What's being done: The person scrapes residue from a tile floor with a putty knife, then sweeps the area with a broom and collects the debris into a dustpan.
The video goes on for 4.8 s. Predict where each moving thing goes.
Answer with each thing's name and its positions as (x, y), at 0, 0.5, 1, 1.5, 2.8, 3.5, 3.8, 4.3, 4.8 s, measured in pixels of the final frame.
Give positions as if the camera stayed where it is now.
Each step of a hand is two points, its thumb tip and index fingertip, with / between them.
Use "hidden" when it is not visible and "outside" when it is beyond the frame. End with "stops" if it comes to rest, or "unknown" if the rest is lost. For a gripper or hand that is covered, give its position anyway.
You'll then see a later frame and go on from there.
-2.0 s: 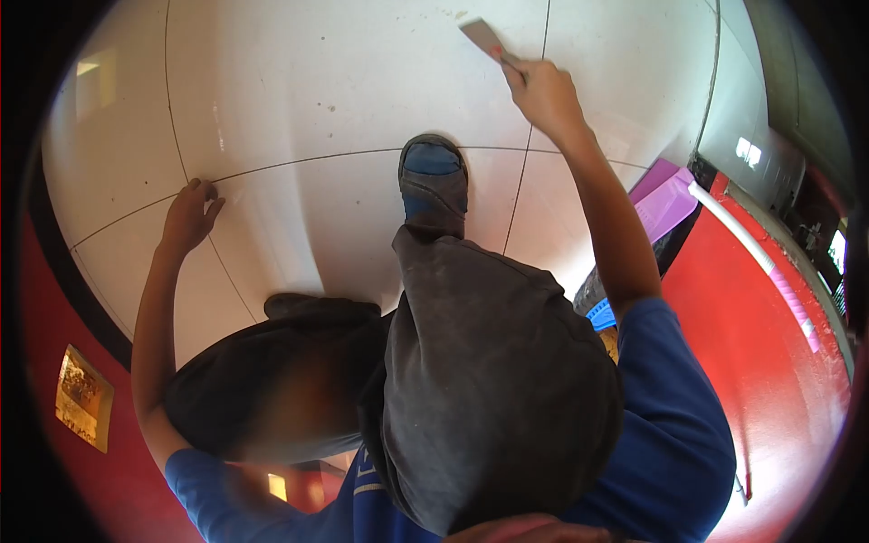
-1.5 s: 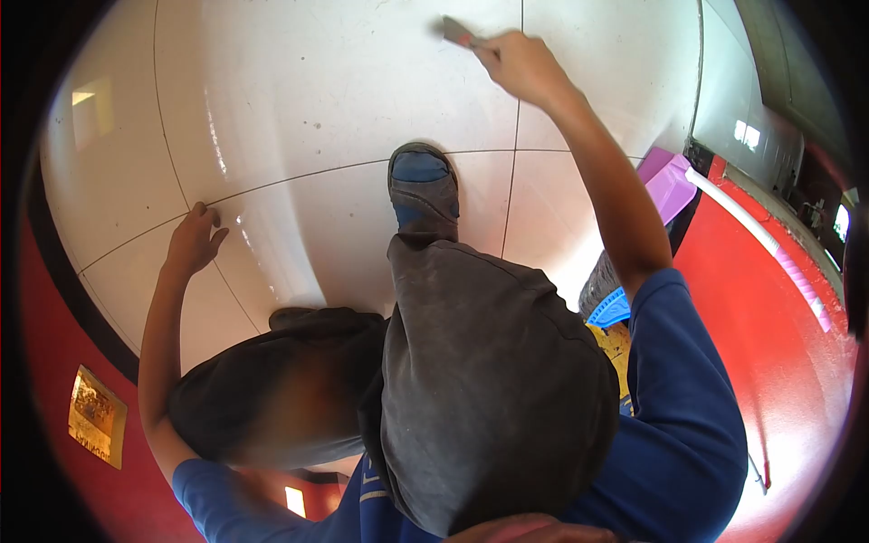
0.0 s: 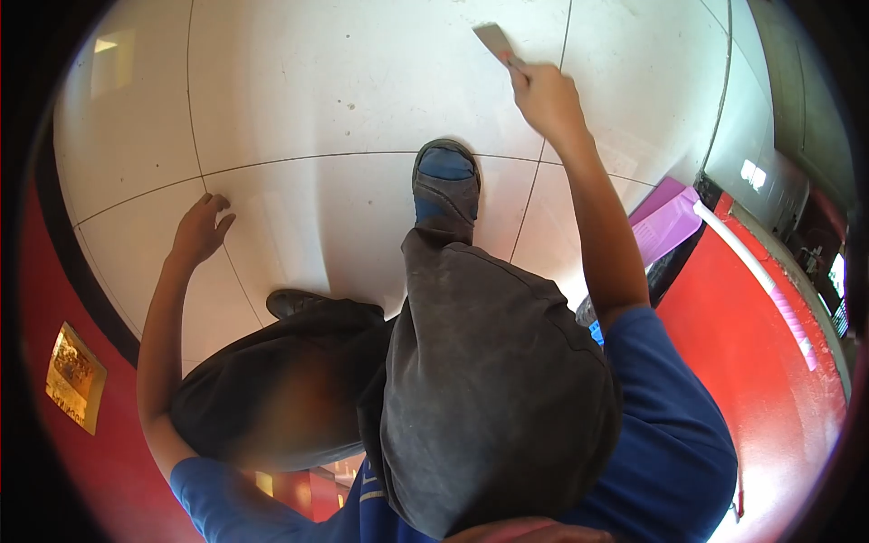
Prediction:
metal putty knife: (509, 60) (539, 4) (563, 13) hidden (407, 8) (349, 51) (468, 94) (527, 59) (581, 120)
left hand: (231, 214)/(225, 203) (227, 223)/(222, 213) (234, 210)/(226, 205) (231, 217)/(221, 208) (245, 309)/(232, 280) (310, 347)/(301, 315) (247, 324)/(240, 294) (246, 53)/(250, 14) (386, 27)/outside
right hand: (510, 66)/(508, 60) (540, 9)/(558, 27) (568, 17)/(568, 17) (549, 9)/(557, 17) (418, 16)/(413, 6) (360, 57)/(361, 46) (477, 101)/(472, 89) (537, 77)/(535, 80) (579, 115)/(576, 111)

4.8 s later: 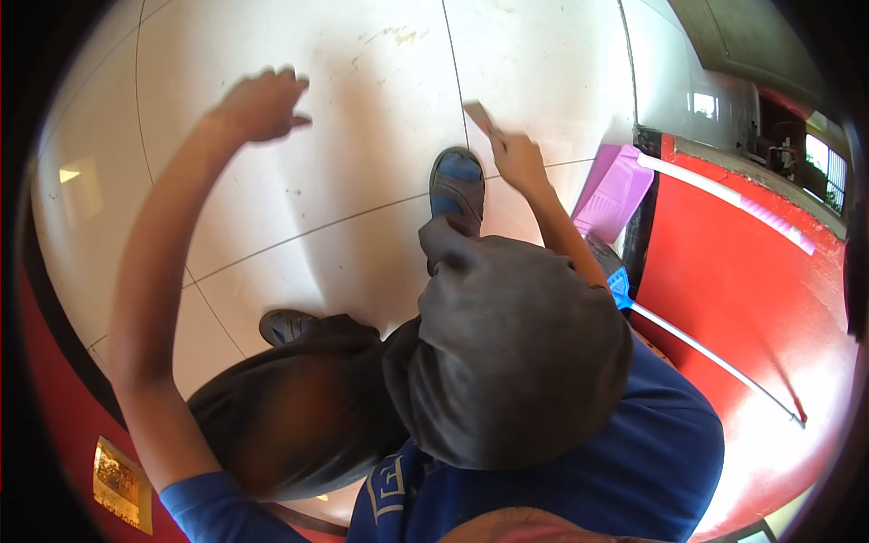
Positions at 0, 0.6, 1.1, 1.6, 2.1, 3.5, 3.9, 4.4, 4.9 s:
metal putty knife: (490, 132) (506, 42) (530, 83) (531, 60) (487, 77) (451, 55) (430, 38) (447, 49) (448, 48)
left hand: (298, 121)/(294, 90) (459, 99)/(462, 63) (465, 103)/(464, 68) (423, 43)/(420, 11) (375, 84)/(354, 49) (434, 56)/(455, 56) (417, 36)/(436, 36) (433, 44)/(453, 48) (429, 39)/(448, 44)
right hand: (486, 128)/(485, 125) (510, 47)/(505, 49) (531, 81)/(525, 86) (537, 72)/(534, 64) (494, 91)/(496, 75) (470, 51)/(467, 61) (453, 40)/(452, 48) (464, 52)/(463, 59) (469, 56)/(467, 61)

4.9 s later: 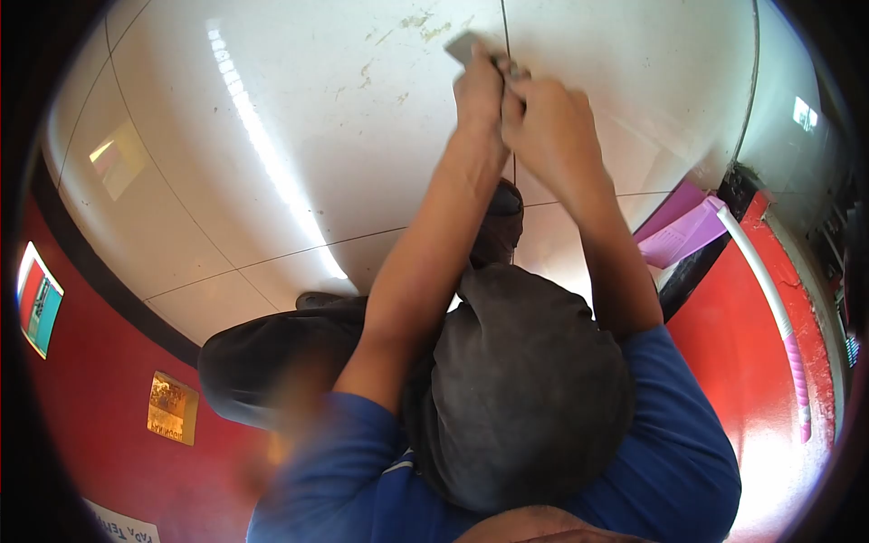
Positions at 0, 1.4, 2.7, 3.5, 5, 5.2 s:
metal putty knife: (490, 64) (452, 59) (438, 53) (463, 55) (447, 51) (464, 82)
left hand: (467, 36)/(494, 50) (446, 41)/(467, 50) (476, 41)/(499, 57) (464, 25)/(480, 38) (441, 26)/(467, 36) (461, 56)/(482, 64)
right hand: (514, 96)/(513, 94) (463, 98)/(470, 100) (436, 105)/(447, 112) (458, 111)/(468, 110) (468, 83)/(480, 89) (474, 106)/(485, 114)

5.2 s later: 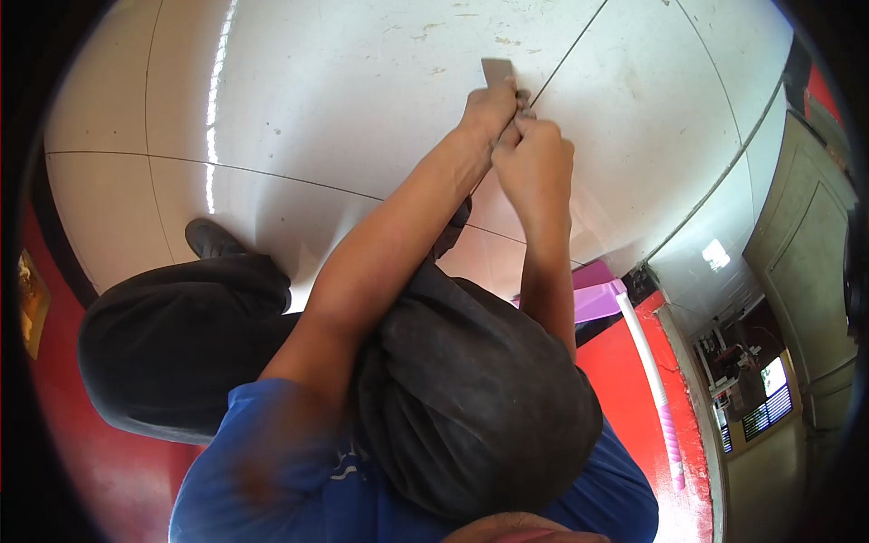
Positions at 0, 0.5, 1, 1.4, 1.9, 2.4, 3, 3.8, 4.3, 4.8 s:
metal putty knife: (508, 94) (488, 57) (430, 120) (426, 69) (420, 102) (385, 107) (371, 111) (293, 170) (339, 57) (525, 43)
left hand: (511, 74)/(523, 90) (492, 36)/(511, 60) (429, 95)/(451, 111) (434, 50)/(455, 69) (432, 63)/(449, 81) (380, 82)/(406, 97) (361, 90)/(391, 105) (287, 148)/(307, 152) (321, 171)/(303, 138) (371, 74)/(343, 30)
right hand: (517, 117)/(514, 127) (495, 112)/(497, 120) (423, 145)/(433, 150) (426, 107)/(433, 113) (422, 139)/(430, 140) (395, 149)/(397, 132) (377, 154)/(382, 139) (307, 197)/(316, 201) (362, 79)/(361, 57) (529, 73)/(516, 50)

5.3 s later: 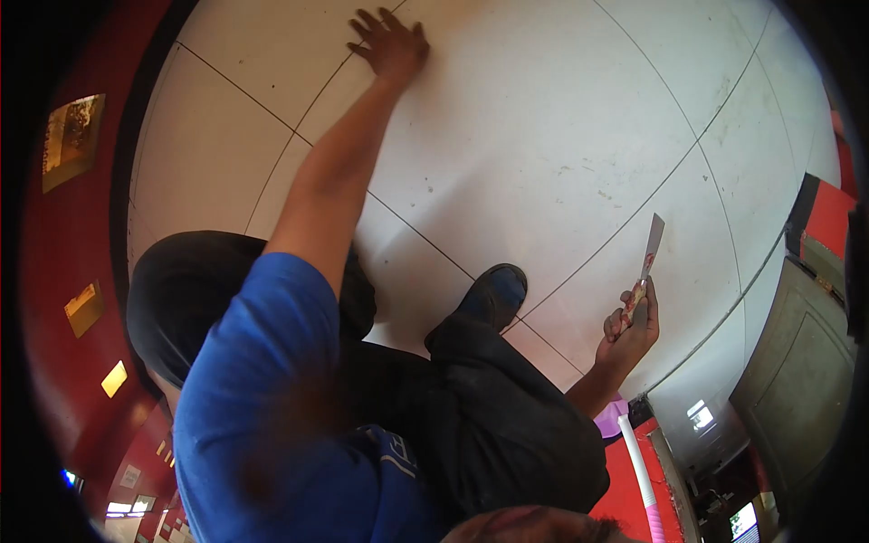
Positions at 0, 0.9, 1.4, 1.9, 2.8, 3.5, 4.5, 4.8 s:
metal putty knife: (645, 269) (545, 237) (596, 246) (628, 269) (624, 245) (629, 227) (611, 244) (610, 238)
left hand: (418, 25)/(379, 7) outside outside (635, 177)/(593, 172) (620, 230)/(629, 239) (619, 209)/(628, 229) (601, 230)/(611, 234) (594, 216)/(605, 230)
right hand: (647, 296)/(648, 275) (551, 263)/(548, 248) (605, 278)/(599, 264) (626, 284)/(630, 267) (634, 259)/(632, 250) (633, 249)/(630, 243) (623, 252)/(619, 249) (625, 250)/(620, 251)

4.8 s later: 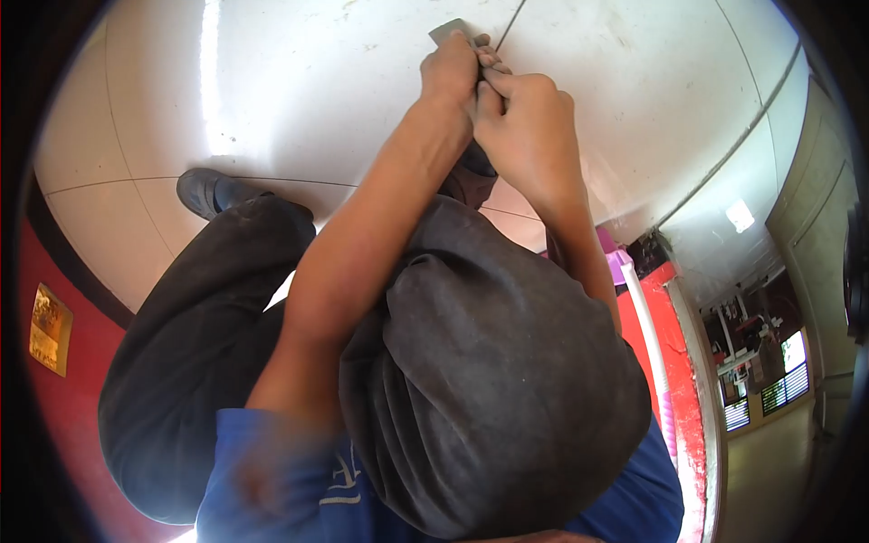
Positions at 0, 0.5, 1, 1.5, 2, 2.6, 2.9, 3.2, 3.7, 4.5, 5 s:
metal putty knife: (474, 57) (483, 28) (521, 31) (505, 71) (487, 16) (451, 9) outside (480, 21) (435, 51) outside (427, 34)
left hand: (454, 31)/(480, 42) (491, 21)/(498, 27) (519, 20)/(536, 33) (500, 45)/(521, 63) outside/(501, 6) outside/(469, 5) outside outside/(496, 15) (422, 26)/(452, 36) outside (417, 14)/(447, 23)
right hand: (480, 77)/(482, 79) (502, 67)/(497, 71) (538, 71)/(535, 66) (515, 90)/(517, 90) (512, 47)/(507, 48) (467, 53)/(466, 56) (473, 31)/(474, 32) (491, 54)/(491, 48) (452, 87)/(453, 99) (403, 22)/(414, 32) (432, 55)/(435, 58)

